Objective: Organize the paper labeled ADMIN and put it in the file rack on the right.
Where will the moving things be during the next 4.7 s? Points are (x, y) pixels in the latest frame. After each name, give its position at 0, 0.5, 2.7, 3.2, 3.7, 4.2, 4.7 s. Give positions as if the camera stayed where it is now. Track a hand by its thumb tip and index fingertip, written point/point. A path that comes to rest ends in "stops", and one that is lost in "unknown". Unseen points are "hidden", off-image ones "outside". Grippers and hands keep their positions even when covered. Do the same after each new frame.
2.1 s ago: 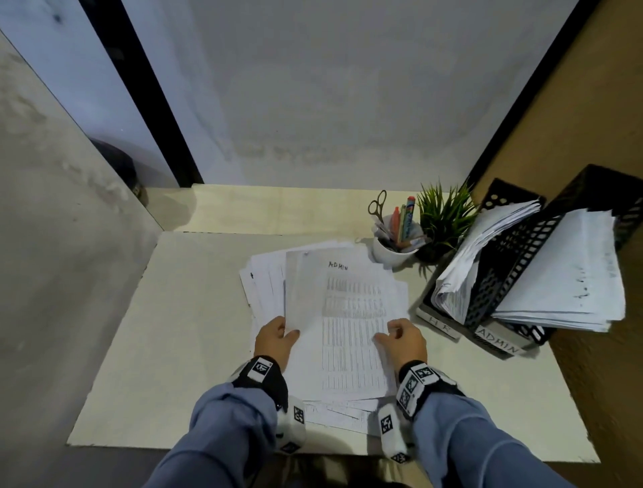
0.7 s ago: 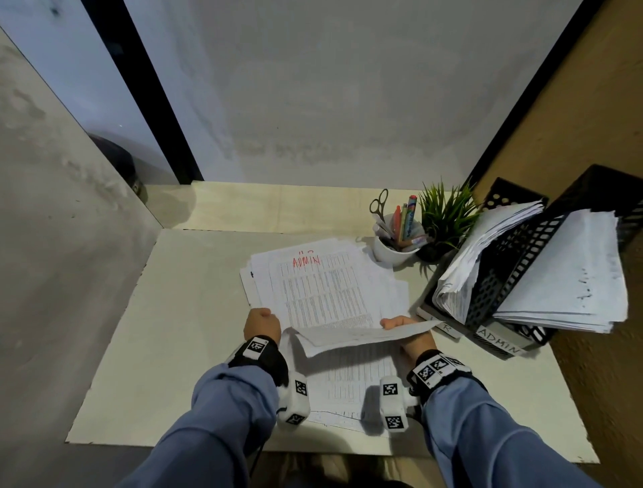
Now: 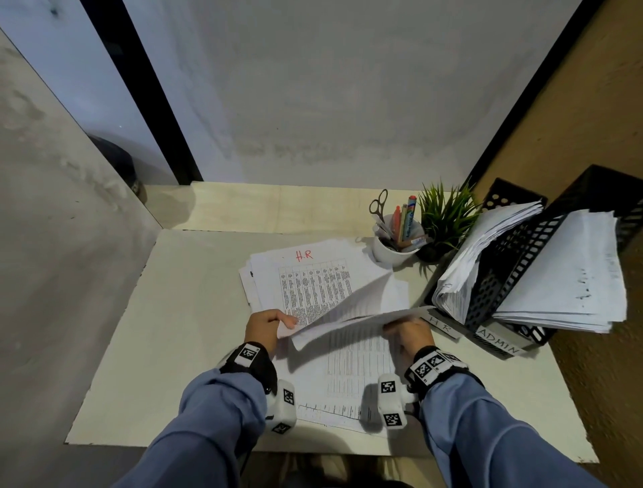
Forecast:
ADMIN paper sheets: (352, 317) (340, 285) outside (618, 238) (562, 244) (577, 272) (577, 272)
HR paper sheets: (313, 287) (313, 287) (313, 287) (313, 287) (313, 287) (313, 287) (321, 310)
left hand: (280, 334)/(293, 330) (310, 273)/(306, 263) outside (562, 286)/(585, 249) (531, 311)/(524, 295) (376, 316)/(381, 319) (294, 335)/(267, 330)
right hand: (387, 332)/(390, 326) (377, 280)/(373, 273) unknown

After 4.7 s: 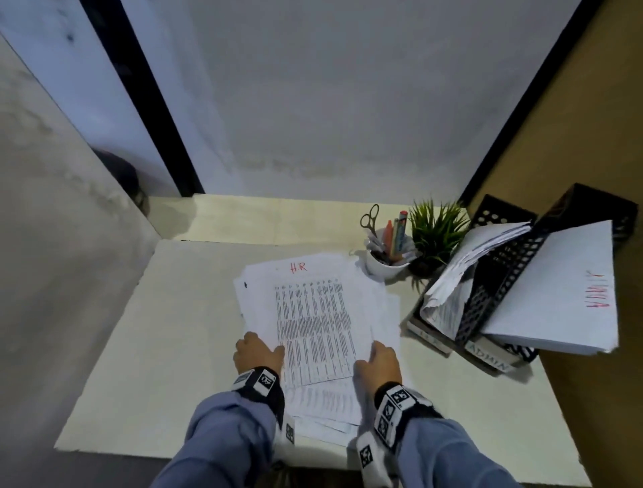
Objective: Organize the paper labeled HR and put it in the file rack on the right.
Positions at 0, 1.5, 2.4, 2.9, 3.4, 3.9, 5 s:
HR paper sheets: (311, 322) (330, 338) (324, 324) (325, 331) (325, 307) (357, 232) (472, 252)
left hand: (283, 347)/(257, 341) (269, 350)/(287, 345) (250, 339)/(268, 333) (284, 303)/(285, 301) (290, 311)/(286, 302) (314, 239)/(313, 251) (457, 270)/(456, 257)
right hand: (363, 363)/(368, 359) (363, 335)/(366, 314) (355, 346)/(354, 331) (350, 323)/(355, 307) (351, 317)/(353, 309) (438, 258)/(487, 249) (463, 283)/(481, 256)

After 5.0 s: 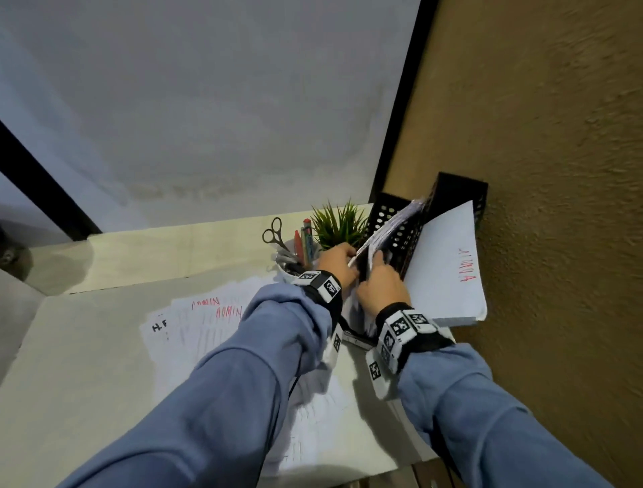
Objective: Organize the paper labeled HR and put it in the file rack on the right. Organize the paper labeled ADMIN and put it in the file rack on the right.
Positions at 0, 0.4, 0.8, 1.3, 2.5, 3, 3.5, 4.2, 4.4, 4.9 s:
HR paper sheets: (377, 247) (366, 258) stops
ADMIN paper sheets: (223, 332) (223, 332) (247, 370) (254, 378) (246, 372) (250, 350) (238, 313) (342, 233) (412, 229) (498, 238)
left hand: (359, 269)/(357, 256) (300, 270)/(300, 274) (206, 372)/(183, 370) (210, 397)/(201, 396) (174, 376)/(189, 371) (175, 343)/(195, 344) (197, 342)/(190, 336) (300, 260)/(288, 297) (364, 251)/(377, 244) (430, 292)/(450, 249)
right hand: (363, 281)/(377, 251) (328, 276)/(332, 261) (296, 374)/(299, 377) (284, 365)/(287, 349) (299, 371)/(288, 367) (284, 356)/(291, 332) (275, 324)/(266, 321) (451, 276)/(483, 263) (446, 297)/(460, 303) (466, 262)/(456, 254)

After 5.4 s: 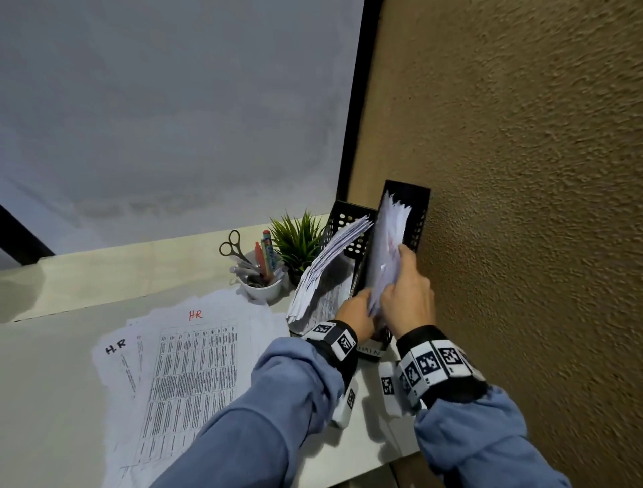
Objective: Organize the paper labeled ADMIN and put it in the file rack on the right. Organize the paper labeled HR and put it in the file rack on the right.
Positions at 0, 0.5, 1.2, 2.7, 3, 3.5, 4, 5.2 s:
ADMIN paper sheets: (384, 252) (402, 269) stops
HR paper sheets: (191, 380) (191, 380) (187, 380) (201, 360) (212, 363) (215, 412) (215, 411) (192, 350)
left hand: (378, 315)/(376, 295) (262, 350)/(270, 342) (149, 418)/(139, 413) (144, 388)/(144, 387) (150, 410)/(146, 405) (119, 402)/(94, 403) (89, 400)/(88, 375) (138, 349)/(141, 328)
right hand: (394, 279)/(398, 243) (310, 326)/(296, 305) (235, 396)/(249, 377) (235, 382)/(235, 363) (243, 364)/(249, 347) (250, 376)/(253, 367) (251, 382)/(250, 382) (233, 333)/(228, 319)

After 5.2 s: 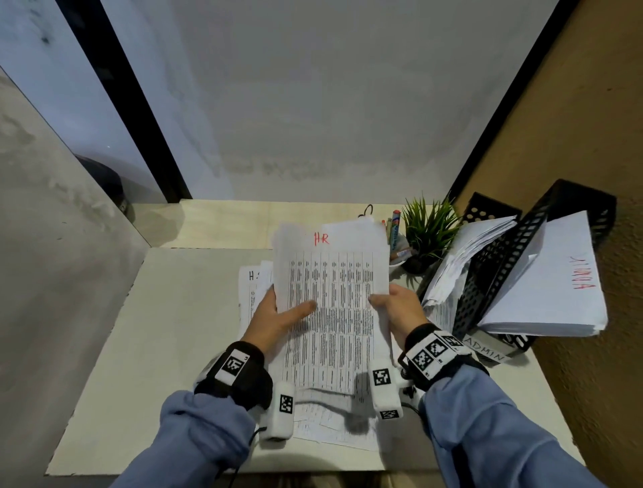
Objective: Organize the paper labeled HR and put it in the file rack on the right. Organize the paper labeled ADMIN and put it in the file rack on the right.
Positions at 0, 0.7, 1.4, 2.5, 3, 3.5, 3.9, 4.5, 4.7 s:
HR paper sheets: (330, 307) (319, 299) (359, 251) (480, 236) (457, 260) stops
ADMIN paper sheets: (329, 371) (329, 371) (329, 371) (329, 371) (329, 371) (329, 371) (314, 366) (326, 342) (327, 341)
left hand: (314, 295)/(299, 277) (305, 306)/(299, 299) (308, 241)/(317, 246) (484, 215)/(480, 217) (444, 231)/(443, 223) (272, 342)/(249, 330) (270, 346)/(258, 337) (263, 331)/(243, 346) (257, 334)/(247, 325)
right hand: (373, 302)/(366, 288) (354, 306)/(354, 308) (435, 247)/(480, 247) (494, 252)/(499, 227) (460, 269)/(485, 246) (374, 349)/(380, 353) (356, 356)/(366, 355) (385, 326)/(377, 326) (389, 334)/(380, 335)

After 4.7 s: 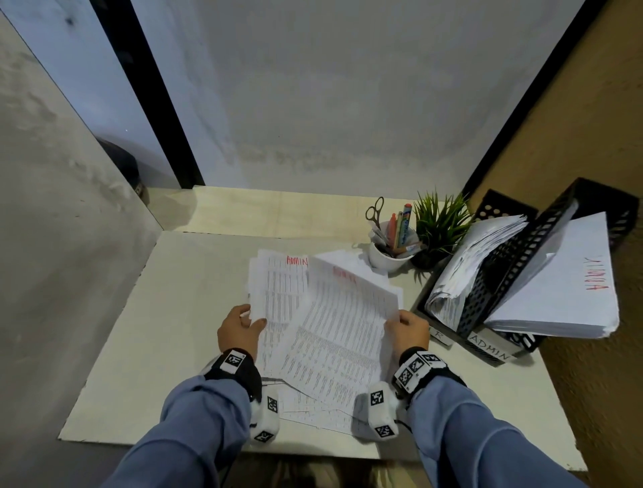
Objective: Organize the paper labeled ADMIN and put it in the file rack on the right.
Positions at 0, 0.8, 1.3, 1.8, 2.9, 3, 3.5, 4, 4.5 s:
ADMIN paper sheets: (332, 330) (335, 311) (335, 260) (345, 284) (589, 221) (595, 222) outside outside (568, 265)
left hand: (263, 319)/(254, 310) (267, 329)/(274, 325) (294, 261)/(289, 250) (318, 295)/(314, 288) (537, 213)/(552, 209) (546, 212)/(557, 208) (590, 252)/(606, 209) (544, 288)/(586, 246) (517, 306)/(518, 288)
right hand: (393, 327)/(385, 328) (371, 329)/(374, 320) (381, 255)/(381, 240) (370, 304)/(370, 298) (566, 294)/(604, 291) (570, 300)/(581, 299) (588, 283)/(591, 272) (610, 268)/(613, 266) (588, 299)/(603, 270)

